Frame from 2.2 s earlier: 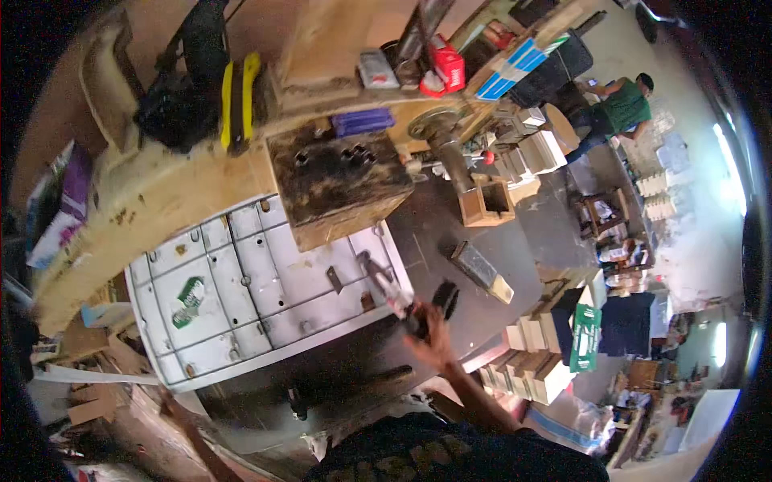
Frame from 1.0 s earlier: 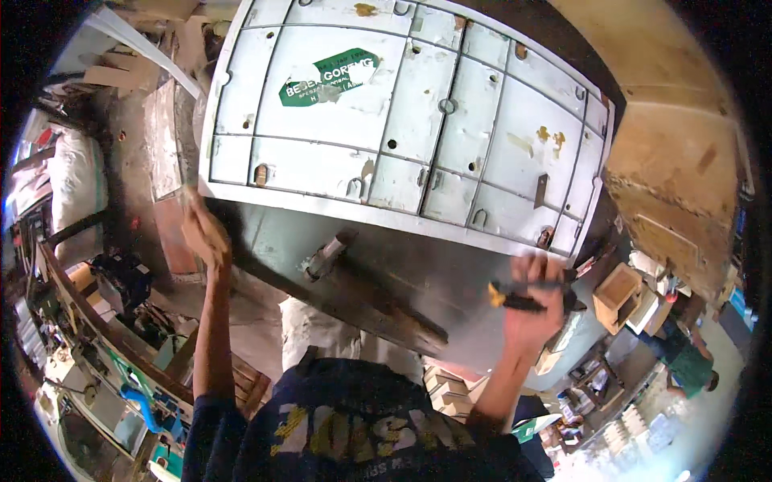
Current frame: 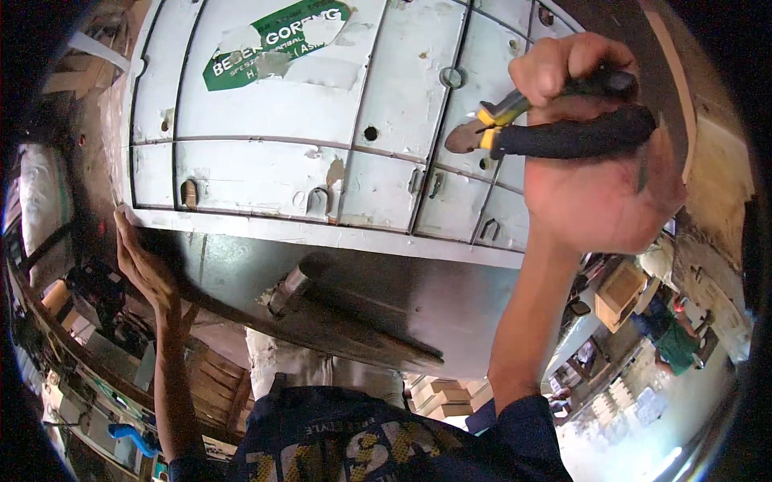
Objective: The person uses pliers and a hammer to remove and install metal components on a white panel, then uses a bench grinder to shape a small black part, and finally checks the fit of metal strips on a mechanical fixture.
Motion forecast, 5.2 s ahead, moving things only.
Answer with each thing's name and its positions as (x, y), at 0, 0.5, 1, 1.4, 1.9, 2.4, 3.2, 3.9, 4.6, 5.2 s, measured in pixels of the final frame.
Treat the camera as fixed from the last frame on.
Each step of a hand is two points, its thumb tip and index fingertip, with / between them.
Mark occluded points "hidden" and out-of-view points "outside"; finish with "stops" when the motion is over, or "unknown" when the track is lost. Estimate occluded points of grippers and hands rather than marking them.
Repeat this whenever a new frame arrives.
white die panel with metal rules and green label: (380, 108) (380, 108) (380, 108) (380, 108) (380, 108) (380, 108) (384, 77) (370, 77) (347, 124) (287, 201)
black and yellow cutting pliers: (549, 120) (541, 124) (481, 125) (470, 116) (555, 274) (477, 299) (477, 299) (457, 270) (522, 292) (522, 292)
wooden-handled hammer: (350, 321) (350, 321) (350, 321) (350, 321) (350, 321) (350, 321) (350, 321) (350, 321) (468, 341) (472, 408)
flat gray tool with pale tip: hidden hidden hidden hidden hidden (569, 322) (610, 399) (542, 361) stops
left hand: (119, 227)/(119, 208) (121, 227)/(118, 206) (123, 223)/(120, 201) (121, 218)/(124, 199) (129, 216)/(130, 195) (134, 199)/(135, 186) (136, 206)/(148, 197) outside (110, 151)/(117, 139) (157, 329)/(177, 342)
right hand: (665, 140)/(593, 36) (589, 107)/(580, 58) (568, 70)/outside (518, 48)/outside (543, 274)/(574, 239) (553, 322)/(590, 309) (566, 342)/(601, 276) (457, 293)/(502, 283) (461, 334)/(479, 323) (250, 397)/(268, 397)

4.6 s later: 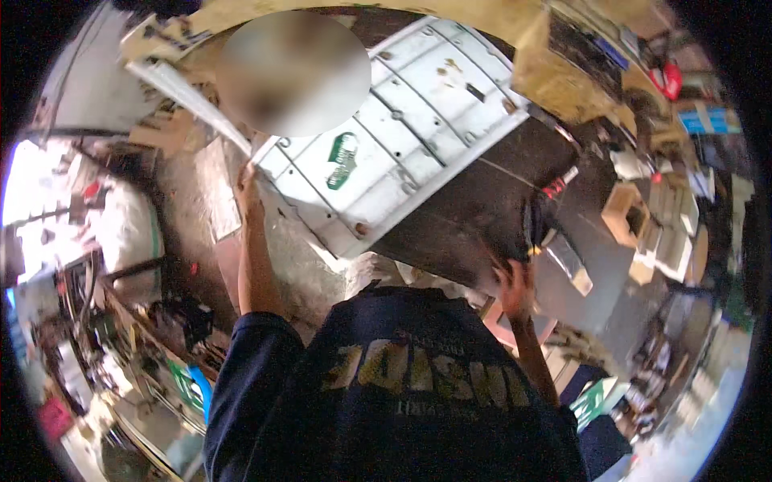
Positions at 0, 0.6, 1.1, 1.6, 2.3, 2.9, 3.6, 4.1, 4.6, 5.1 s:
white die panel with metal rules and green label: (388, 135) (377, 158) (377, 158) (377, 158) (377, 158) (377, 158) (377, 158) (377, 158) (377, 158) hidden
wooden-handled hammer: (497, 259) (527, 260) stops
small black metal strip: hidden hidden hidden hidden (120, 363) (79, 314) (80, 238) (143, 300) (214, 407) (242, 430)
left hand: (246, 166)/(248, 163) (265, 291)/(281, 299) (171, 330)/(180, 328) (144, 336)/(141, 327) (118, 362)/(117, 363) (81, 323)/(80, 323) (83, 247)/(90, 247) (142, 284)/(145, 281) (255, 393)/(271, 393) (382, 465)/(394, 456)
right hand: (500, 272)/(510, 259) (336, 317)/(350, 323) (242, 307)/(243, 312) (166, 268)/(178, 260) (137, 250)/(139, 249) (74, 307)/(73, 301) (74, 237)/(73, 223) (139, 316)/(145, 314) (218, 422)/(224, 411) (244, 437)/(249, 432)

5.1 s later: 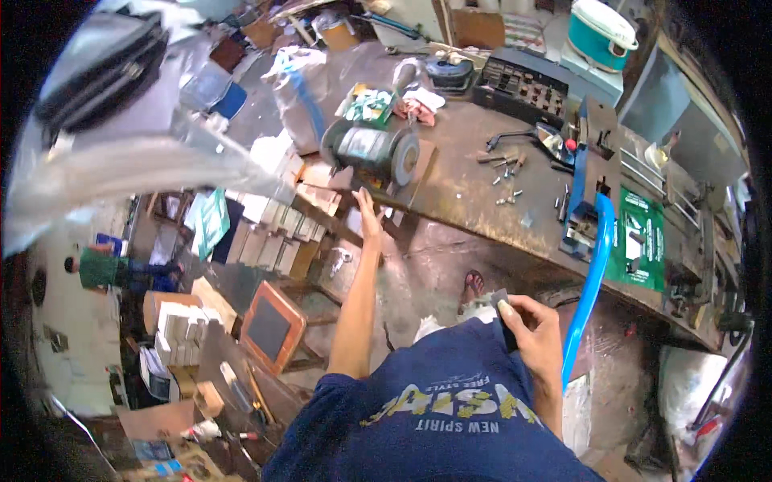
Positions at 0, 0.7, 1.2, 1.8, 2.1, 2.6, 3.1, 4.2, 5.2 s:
small black metal strip: (505, 319) (444, 183) (421, 176) (414, 186) (411, 184) (424, 200) (405, 183) (508, 371) (585, 146)
long blue lever handle: (591, 289) (591, 289) (591, 289) (591, 289) (591, 289) (591, 289) (591, 289) (591, 289) (587, 261)
left hand: (355, 195)/(358, 188) (352, 162)/(368, 190) (364, 155)/(378, 184) (367, 162)/(378, 180) (366, 158)/(379, 182) (369, 160)/(380, 178) (364, 152)/(378, 169) (491, 331)/(501, 331) (592, 143)/(590, 145)
right hand: (503, 308)/(501, 305) (449, 190)/(446, 186) (431, 185)/(429, 177) (419, 193)/(418, 186) (418, 193)/(415, 184) (414, 206)/(415, 204) (404, 192)/(405, 189) (502, 368)/(508, 370) (581, 299)/(568, 312)

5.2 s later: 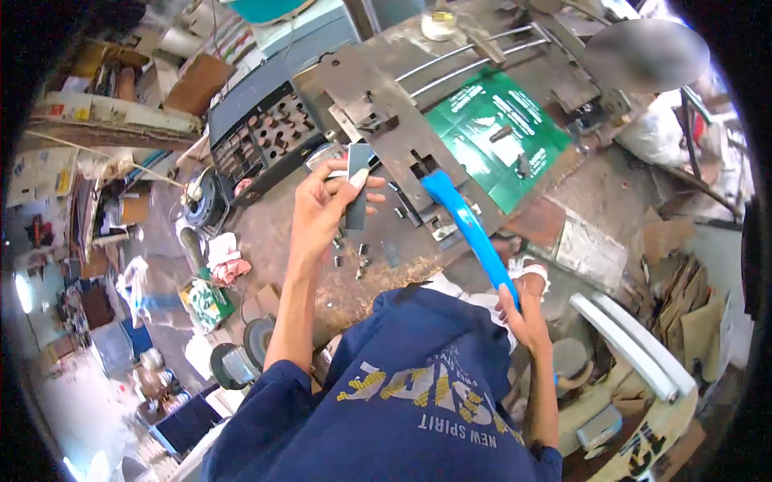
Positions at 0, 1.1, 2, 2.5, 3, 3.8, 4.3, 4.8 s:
small black metal strip: (357, 187) (364, 109) (365, 109) (364, 108) (366, 111) (364, 112) (364, 110) (398, 122)
long blue lever handle: (475, 235) (480, 253) (482, 262) (479, 265) (479, 263) (474, 263) (471, 256) (466, 234)
left hand: (359, 177)/(361, 169) (356, 117)/(363, 105) (354, 118)/(362, 105) (353, 119)/(361, 105) (358, 118)/(364, 105) (361, 116)/(364, 106) (362, 117)/(364, 108) (389, 109)/(413, 99)
right hand: (502, 289)/(502, 293) (509, 299)/(525, 304) (508, 306)/(521, 305) (505, 313)/(518, 310) (507, 307)/(520, 305) (502, 307)/(515, 303) (499, 299)/(513, 299) (495, 277)/(501, 295)

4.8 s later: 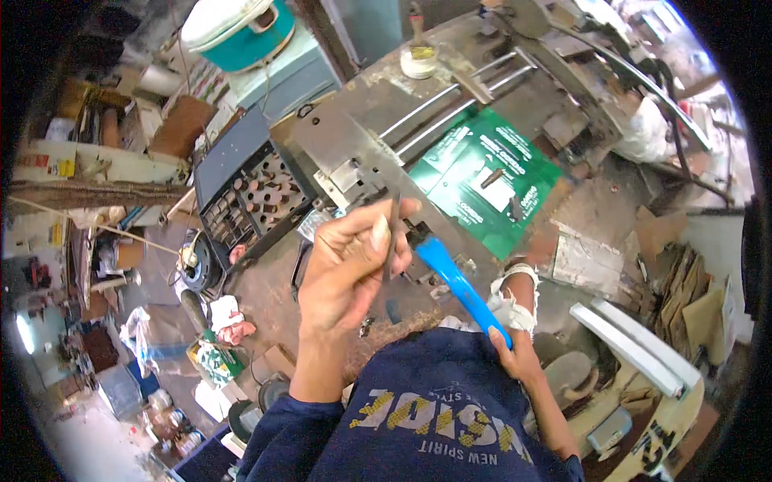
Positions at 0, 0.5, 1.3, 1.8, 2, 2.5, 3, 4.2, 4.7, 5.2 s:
small black metal strip: (392, 239) (500, 379) (528, 474) outside outside (341, 451) (335, 432) (323, 420) stops
long blue lever handle: (463, 289) (507, 323) stops
left hand: (382, 237)/(404, 198) (500, 376)/(525, 338) (509, 472)/(511, 462) (332, 412)/(302, 410) (327, 410)/(296, 399) (325, 420)/(301, 405) (327, 415)/(302, 405) (267, 413)/(289, 400) stops
right hand: (493, 331)/(500, 343) (502, 323)/(513, 322) outside/(526, 474) outside outside (341, 458)/(340, 446) (337, 440)/(338, 425) (322, 421)/(317, 415) stops

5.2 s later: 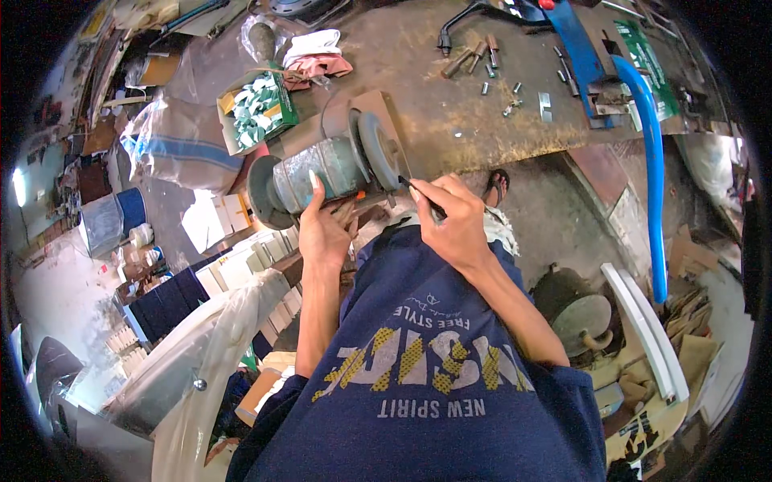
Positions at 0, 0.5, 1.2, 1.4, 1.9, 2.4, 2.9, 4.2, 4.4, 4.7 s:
right hand: (421, 195)/(417, 179) (418, 202)/(415, 188) (415, 206)/(409, 190) (415, 206)/(409, 190) (423, 200)/(422, 183) (412, 206)/(409, 187) (412, 208)/(407, 190) (411, 211)/(407, 191) (420, 204)/(415, 186) (414, 208)/(408, 189)

